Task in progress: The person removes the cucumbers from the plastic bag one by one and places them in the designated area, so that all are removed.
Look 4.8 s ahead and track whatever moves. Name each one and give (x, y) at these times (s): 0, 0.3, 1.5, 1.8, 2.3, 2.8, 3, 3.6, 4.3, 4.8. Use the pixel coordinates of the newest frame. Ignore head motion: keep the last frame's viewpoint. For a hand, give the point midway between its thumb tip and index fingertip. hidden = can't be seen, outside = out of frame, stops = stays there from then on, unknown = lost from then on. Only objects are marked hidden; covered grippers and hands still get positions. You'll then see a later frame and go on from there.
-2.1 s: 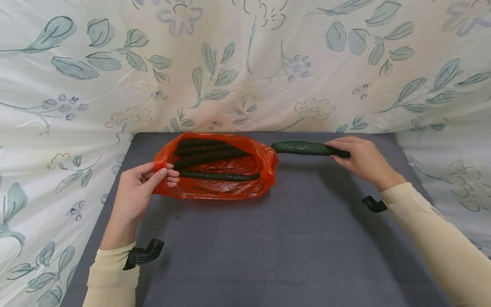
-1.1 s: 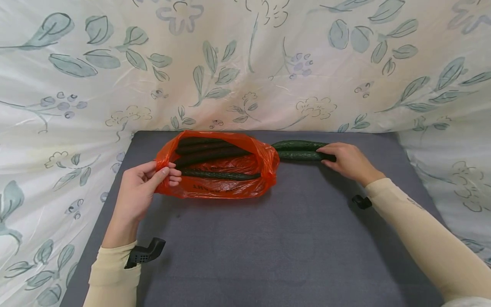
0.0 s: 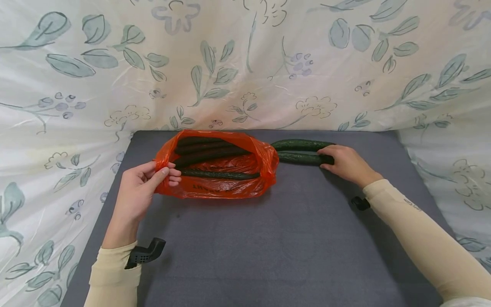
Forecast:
red plastic bag: (219, 165) (220, 165) (219, 164) (220, 165) (219, 164) (219, 164) (219, 164) (219, 165) (217, 165) (208, 166)
right hand: (322, 161) (322, 161) (319, 156) (312, 153) (296, 153) (276, 152) (269, 152) (245, 158) (222, 163) (209, 163)

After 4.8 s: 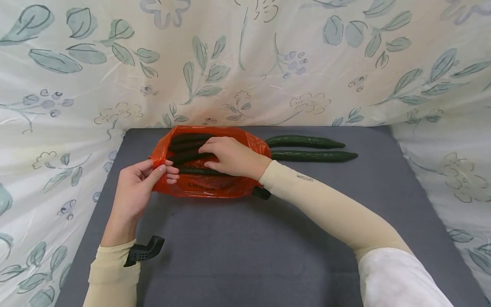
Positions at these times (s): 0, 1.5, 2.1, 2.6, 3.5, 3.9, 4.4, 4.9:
red plastic bag: (201, 164) (202, 163) (198, 162) (198, 162) (206, 178) (206, 178) stops
right hand: (202, 160) (209, 175) (210, 172) (209, 168) (207, 165) (208, 165) (208, 168) (211, 172)

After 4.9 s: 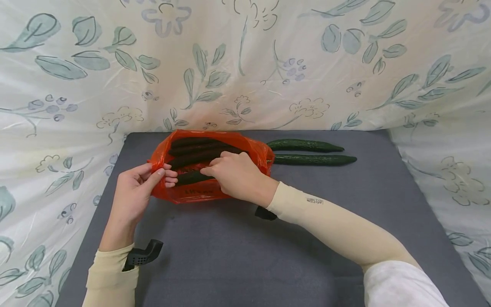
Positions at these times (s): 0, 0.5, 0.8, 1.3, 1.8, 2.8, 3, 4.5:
red plastic bag: (204, 185) (207, 183) (208, 182) (204, 166) (204, 168) (209, 167) stops
green cucumber: (206, 176) (211, 171) (214, 170) (215, 174) (207, 187) (190, 211) (189, 215) (236, 198)
left hand: (170, 169) (168, 169) (165, 168) (161, 167) stops
right hand: (211, 176) (221, 170) (227, 167) (229, 171) (220, 184) (204, 207) (203, 212) (251, 197)

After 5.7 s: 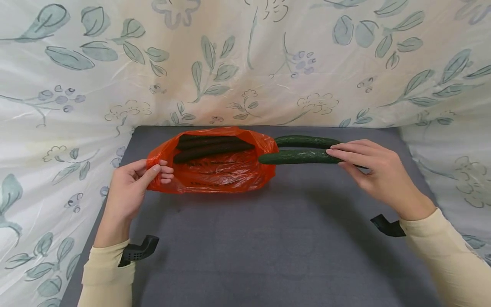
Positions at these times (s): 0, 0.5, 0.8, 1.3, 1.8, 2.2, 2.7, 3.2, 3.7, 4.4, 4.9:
green cucumber: (322, 156) (328, 151) (329, 153) (325, 161) (324, 167) (321, 168) (321, 168) (321, 169) (320, 169) (351, 172) (351, 172)
right hand: (338, 161) (353, 156) (350, 158) (338, 165) (328, 168) (325, 168) (325, 169) (325, 169) (323, 168) (299, 163) (262, 156)

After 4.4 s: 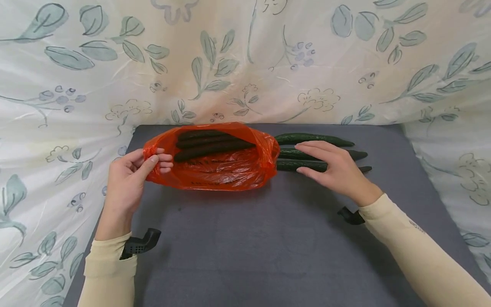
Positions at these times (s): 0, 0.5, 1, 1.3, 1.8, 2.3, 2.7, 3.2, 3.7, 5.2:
right hand: (299, 161) (261, 154) (226, 153) (210, 153) (205, 150) (206, 147) (206, 146) (209, 146) (210, 150) (211, 151)

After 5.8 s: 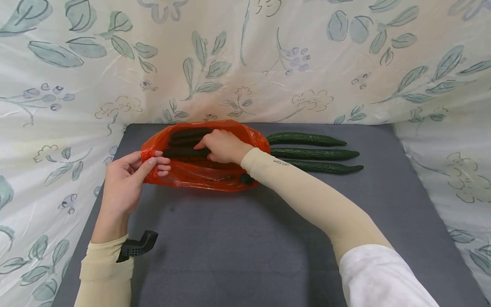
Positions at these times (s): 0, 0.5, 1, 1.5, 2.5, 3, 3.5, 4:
green cucumber: (202, 153) (203, 157) (203, 157) (205, 160) (215, 170) (231, 168) (251, 163) (273, 162)
right hand: (201, 152) (203, 157) (202, 157) (203, 160) (224, 171) (242, 171) (264, 167) (285, 166)

